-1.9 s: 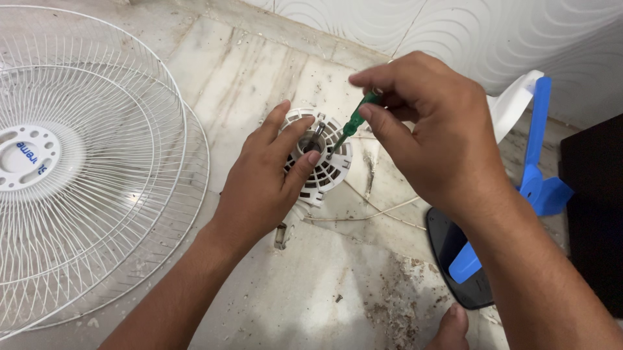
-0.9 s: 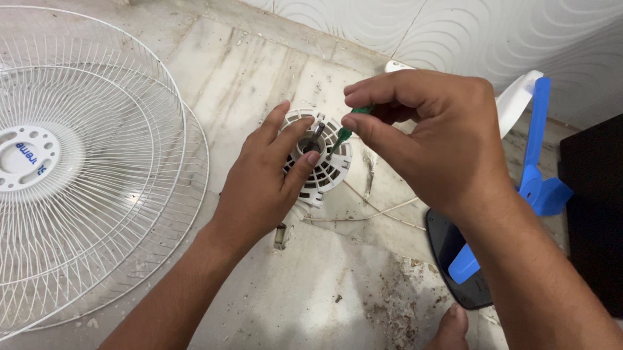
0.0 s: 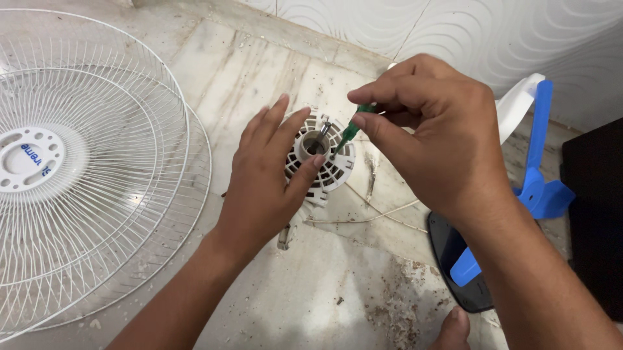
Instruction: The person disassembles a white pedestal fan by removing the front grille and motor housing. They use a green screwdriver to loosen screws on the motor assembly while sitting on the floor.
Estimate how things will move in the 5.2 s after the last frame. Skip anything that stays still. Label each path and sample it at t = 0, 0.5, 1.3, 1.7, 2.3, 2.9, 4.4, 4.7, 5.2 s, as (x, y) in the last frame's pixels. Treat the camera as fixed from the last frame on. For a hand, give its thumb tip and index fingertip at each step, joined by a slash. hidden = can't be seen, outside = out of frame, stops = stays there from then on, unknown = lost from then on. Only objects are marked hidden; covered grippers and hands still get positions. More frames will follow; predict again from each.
green screwdriver: (350, 130) (352, 125) (351, 122) (348, 125) (351, 121) (350, 123) (351, 127) (359, 128) (373, 190)
left hand: (321, 156)/(307, 109) (343, 137)/(348, 126) (349, 135)/(352, 104) (350, 137)/(352, 110) (345, 130)/(351, 103) (345, 133)/(351, 112) (345, 133)/(347, 117) (347, 135)/(347, 112) (329, 146)/(333, 115)
right hand: (359, 117)/(357, 98) (361, 118)/(358, 101) (363, 116)/(357, 102) (356, 117)/(351, 102) (362, 114)/(354, 99) (365, 116)/(351, 102) (361, 124)/(356, 108) (375, 109)/(373, 99) (342, 162)/(344, 152)

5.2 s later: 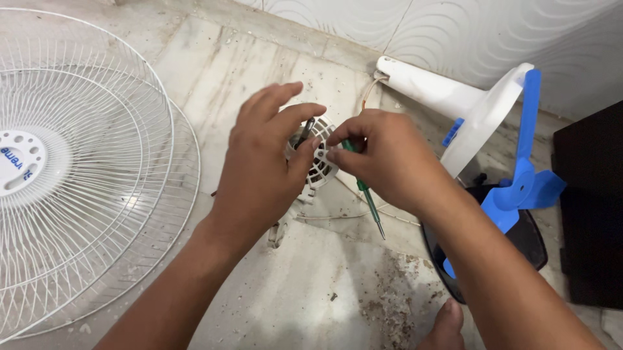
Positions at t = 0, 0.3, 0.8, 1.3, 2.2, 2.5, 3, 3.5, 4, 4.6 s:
green screwdriver: (362, 185) (355, 187) (356, 195) (360, 200) (341, 154) (336, 153) (340, 153) (345, 190) (354, 185) (344, 188)
left hand: (315, 142)/(319, 111) (313, 144)/(316, 112) (314, 143)/(317, 115) (314, 144)/(317, 116) (313, 147)/(316, 121) (313, 147)/(316, 122) (314, 145)/(317, 125) (314, 146)/(316, 123) (316, 145)/(316, 118) (311, 147)/(317, 113)

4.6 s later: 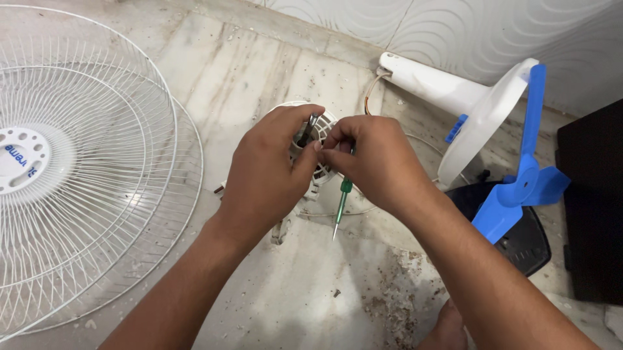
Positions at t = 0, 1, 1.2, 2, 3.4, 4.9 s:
green screwdriver: (346, 187) (345, 186) (346, 189) (342, 192) (385, 151) (341, 118)
left hand: (312, 145)/(318, 110) (313, 146)/(317, 113) (312, 144)/(318, 113) (312, 146)/(317, 115) (316, 145)/(314, 83) (332, 143)/(334, 124)
right hand: (324, 154)/(330, 154) (324, 154)/(327, 152) (328, 153)/(325, 148) (328, 156)/(326, 152) (363, 93)/(373, 92) (332, 122)/(340, 99)

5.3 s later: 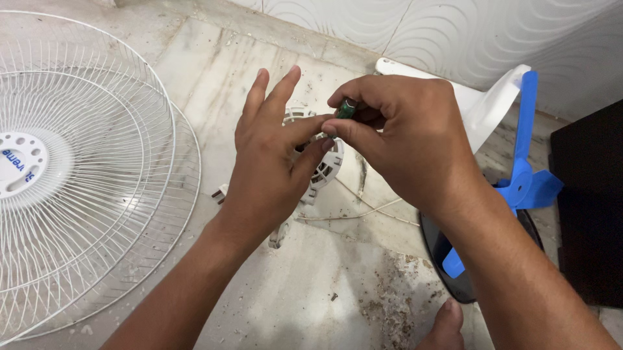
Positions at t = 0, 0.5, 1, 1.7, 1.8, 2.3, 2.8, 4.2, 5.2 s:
green screwdriver: (338, 121) (340, 118) (342, 118) (340, 121) (339, 121) (339, 121) (339, 120) (334, 123) (327, 129)
right hand: (327, 124)/(336, 100) (328, 122)/(337, 98) (334, 124)/(327, 99) (332, 111)/(347, 91) (333, 109)/(350, 91) (331, 106)/(350, 92) (330, 103)/(353, 91) (334, 122)/(326, 104) (341, 129)/(332, 118)

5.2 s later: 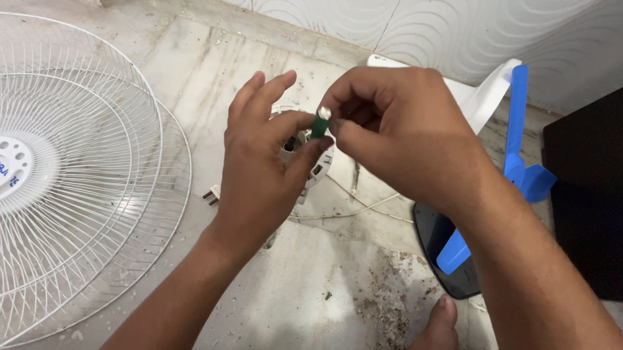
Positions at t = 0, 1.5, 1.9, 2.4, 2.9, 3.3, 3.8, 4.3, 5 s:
green screwdriver: (318, 128) (354, 122) (356, 122) (354, 130) (354, 130) (353, 131) (383, 113) (360, 280) (359, 258)
small metal screw: hidden hidden hidden hidden hidden hidden hidden (341, 251) (336, 271)
left hand: (328, 145)/(318, 128) (311, 160)/(314, 151) (307, 161)/(310, 154) (308, 157)/(301, 156) (295, 151)/(302, 150) (299, 150)/(302, 143) (301, 140)/(304, 135) (328, 247)/(331, 243) (327, 295)/(321, 292)
right hand: (332, 129)/(322, 118) (375, 92)/(371, 94) (376, 95)/(374, 100) (375, 110)/(370, 117) (375, 109)/(369, 115) (371, 113)/(369, 121) (412, 82)/(400, 82) (353, 264)/(344, 256) (347, 238)/(347, 231)

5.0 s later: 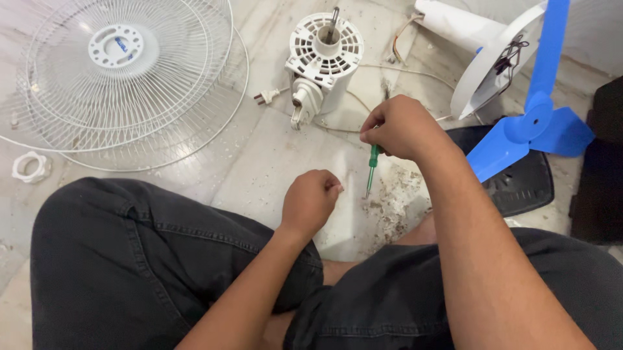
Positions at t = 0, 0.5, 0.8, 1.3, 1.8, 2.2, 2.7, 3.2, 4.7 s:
green screwdriver: (374, 158) (372, 155) (379, 131) (396, 11) outside outside (343, 0) (337, 1) outside
small metal screw: (350, 151) (347, 170) (346, 179) (339, 171) stops
left hand: (340, 189)/(335, 187) (348, 180)/(347, 180) (342, 178)/(340, 159) (315, 63)/(310, 35) outside (320, 17)/outside (306, 2)/outside (325, 16)/outside (333, 7)/outside
right hand: (366, 137)/(368, 134) (365, 132)/(369, 133) (376, 107)/(384, 108) (418, 18)/(420, 3) outside outside outside outside outside

